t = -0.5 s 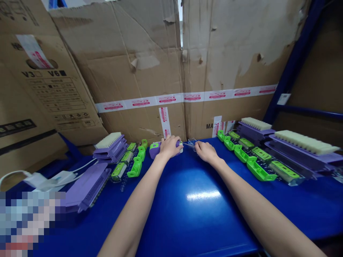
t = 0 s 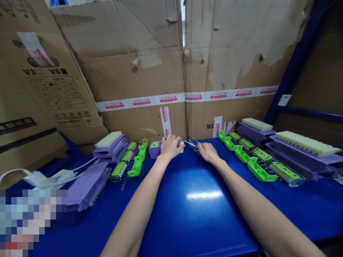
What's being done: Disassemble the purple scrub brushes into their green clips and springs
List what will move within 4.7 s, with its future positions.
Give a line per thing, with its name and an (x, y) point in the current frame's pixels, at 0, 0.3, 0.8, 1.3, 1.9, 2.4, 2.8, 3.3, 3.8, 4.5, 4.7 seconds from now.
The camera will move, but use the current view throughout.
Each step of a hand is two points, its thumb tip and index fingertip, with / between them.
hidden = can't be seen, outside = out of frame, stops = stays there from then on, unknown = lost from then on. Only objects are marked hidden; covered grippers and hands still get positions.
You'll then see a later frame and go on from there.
purple scrub brush with white bristles: (165, 148) (165, 148) (167, 148) (167, 148) (169, 150) (169, 150) (169, 149) (170, 149) (169, 149) (172, 147) (173, 147)
small screwdriver: (196, 146) (200, 137) (193, 136) (198, 139) (195, 139) (194, 142) (195, 142) (206, 142) (206, 145) hidden hidden
clear and green brush insert: (181, 146) (182, 146) (189, 138) (195, 141) (194, 145) stops
left hand: (184, 145)/(181, 141) (187, 143)/(182, 142) (184, 136)/(180, 135) (180, 150)/(176, 142) (180, 152)/(177, 143) (180, 152)/(177, 142) (180, 152)/(177, 142) (180, 151)/(172, 140) (180, 151)/(171, 141) (180, 152)/(174, 141) (179, 152)/(175, 142)
right hand: (198, 142)/(198, 150) (194, 140)/(198, 145) (187, 142)/(192, 137) (195, 143)/(200, 141) (192, 142)/(197, 141) (192, 144)/(196, 142) (192, 143)/(196, 144) (203, 141)/(205, 141) (206, 146)/(207, 145) (198, 142)/(198, 149) (196, 143)/(197, 150)

